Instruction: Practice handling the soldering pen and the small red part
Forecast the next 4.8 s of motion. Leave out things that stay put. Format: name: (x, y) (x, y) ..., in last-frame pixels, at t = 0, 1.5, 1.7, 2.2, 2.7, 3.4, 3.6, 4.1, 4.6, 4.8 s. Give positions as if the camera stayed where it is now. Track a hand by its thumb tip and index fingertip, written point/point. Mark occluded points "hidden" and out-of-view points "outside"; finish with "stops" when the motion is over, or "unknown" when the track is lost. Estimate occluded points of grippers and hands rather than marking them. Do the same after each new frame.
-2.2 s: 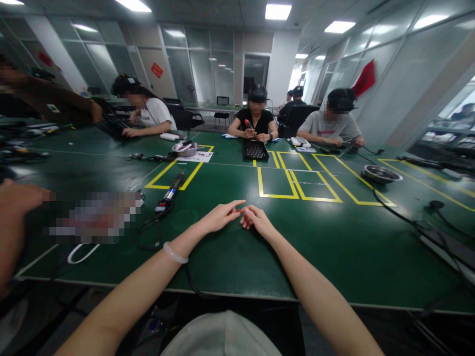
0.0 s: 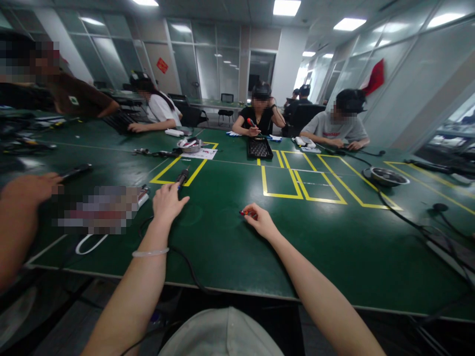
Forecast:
black and blue corded soldering pen: (178, 186) (244, 203) (243, 204) (243, 204) (243, 204) (227, 194) (208, 190) (180, 187) stops
left hand: (189, 197)/(182, 186) (234, 224)/(235, 208) (234, 224)/(236, 208) (234, 224)/(236, 208) (236, 224)/(236, 208) (220, 211)/(216, 201) (204, 204)/(199, 197) (180, 201)/(172, 196) stops
right hand: (246, 217)/(244, 213) (241, 222)/(238, 220) (240, 223)/(237, 222) (238, 222)/(235, 221) (237, 220)/(235, 222) (246, 216)/(242, 216) stops

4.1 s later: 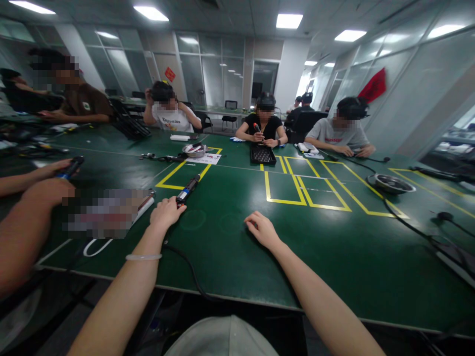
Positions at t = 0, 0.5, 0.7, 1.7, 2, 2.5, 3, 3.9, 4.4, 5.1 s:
black and blue corded soldering pen: (186, 192) (186, 190) (186, 190) (183, 194) (183, 194) (183, 194) (184, 193) (234, 201) (245, 207) (245, 206)
left hand: (185, 205)/(177, 200) (184, 207)/(179, 201) (185, 205)/(180, 203) (253, 228)/(258, 212) (252, 231)/(257, 217) (222, 206)/(224, 199) (185, 207)/(177, 204) (231, 223)/(226, 212) (241, 229)/(238, 218) (242, 226)/(237, 218)

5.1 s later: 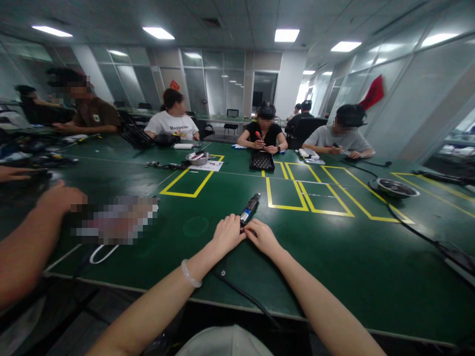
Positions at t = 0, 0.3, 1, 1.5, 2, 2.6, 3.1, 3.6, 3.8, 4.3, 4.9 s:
black and blue corded soldering pen: (247, 213) (245, 210) (191, 200) (187, 199) (188, 199) (183, 204) (183, 204) (183, 204) (183, 204) (186, 202) (211, 202)
left hand: (245, 232)/(239, 225) (239, 229)/(234, 222) (189, 216)/(181, 213) (185, 218)/(179, 211) (189, 210)/(185, 209) (258, 229)/(263, 219) (253, 229)/(258, 218) (246, 227)/(252, 217) (228, 218)/(231, 210) (184, 218)/(174, 212) (214, 220)/(204, 216)
right hand: (246, 232)/(243, 234) (250, 230)/(245, 228) (250, 230)/(246, 230) (250, 230)/(246, 231) (250, 230)/(246, 230) (251, 223)/(251, 232) (253, 222)/(252, 227) (255, 221)/(255, 223) (257, 219)/(257, 223) (254, 224)/(253, 222) (253, 225)/(252, 223)

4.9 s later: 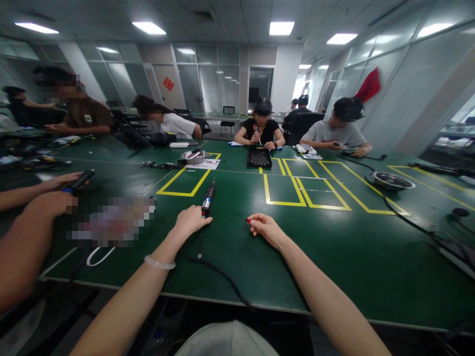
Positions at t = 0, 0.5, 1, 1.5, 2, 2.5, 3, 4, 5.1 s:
black and blue corded soldering pen: (208, 201) (246, 209) (246, 211) (246, 210) (246, 210) (234, 206) (191, 199) (189, 197) (186, 203)
left hand: (212, 218)/(201, 214) (243, 231)/(238, 221) (244, 231)/(240, 221) (245, 233)/(240, 221) (244, 227)/(239, 221) (231, 223)/(224, 217) (192, 214)/(183, 212) (190, 211)/(187, 211) (253, 230)/(259, 215)
right hand: (250, 222)/(249, 220) (247, 228)/(249, 228) (247, 230)/(243, 229) (246, 229)/(242, 230) (245, 227)/(241, 228) (251, 223)/(247, 225) (251, 225)/(247, 226) (250, 226)/(247, 227) (251, 221)/(251, 229)

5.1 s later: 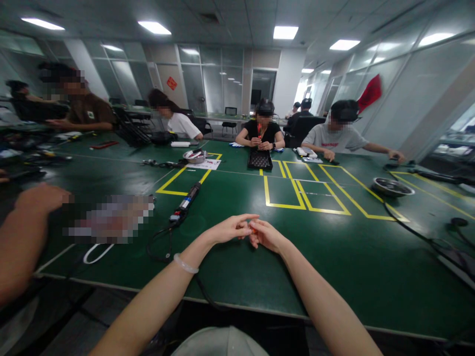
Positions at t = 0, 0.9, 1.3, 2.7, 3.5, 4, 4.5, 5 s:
black and blue corded soldering pen: (186, 203) (186, 202) (195, 201) (250, 213) (247, 211) (205, 201) (184, 198) (185, 198)
left hand: (252, 233)/(259, 217) (185, 218)/(177, 208) (196, 219)/(188, 211) (242, 234)/(242, 219) (241, 228)/(235, 220) (202, 216)/(194, 210) (186, 212)/(177, 202) (185, 207)/(181, 206)

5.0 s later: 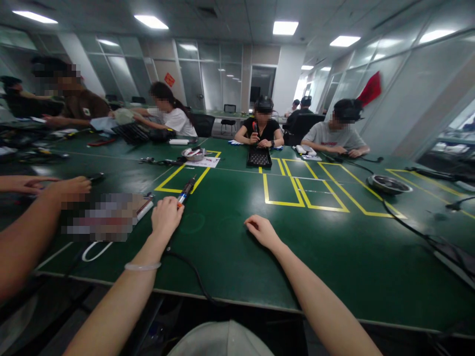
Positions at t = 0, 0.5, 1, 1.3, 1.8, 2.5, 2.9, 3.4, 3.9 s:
black and blue corded soldering pen: (183, 196) (181, 198) (181, 198) (181, 198) (181, 198) (183, 195) (193, 197) (237, 205) (247, 209)
left hand: (183, 205)/(180, 203) (253, 222)/(257, 208) (253, 226)/(257, 212) (250, 223)/(253, 216) (246, 224)/(246, 222) (183, 212)/(175, 207) (197, 212)/(188, 208) (233, 225)/(231, 212) (240, 231)/(242, 215)
right hand: (249, 225)/(245, 226) (252, 215)/(250, 223) (251, 218)/(252, 226) (252, 216)/(253, 221) (250, 222)/(249, 223) (251, 219)/(250, 220) (250, 220)/(249, 221) (245, 223)/(248, 222) (243, 228)/(242, 227)

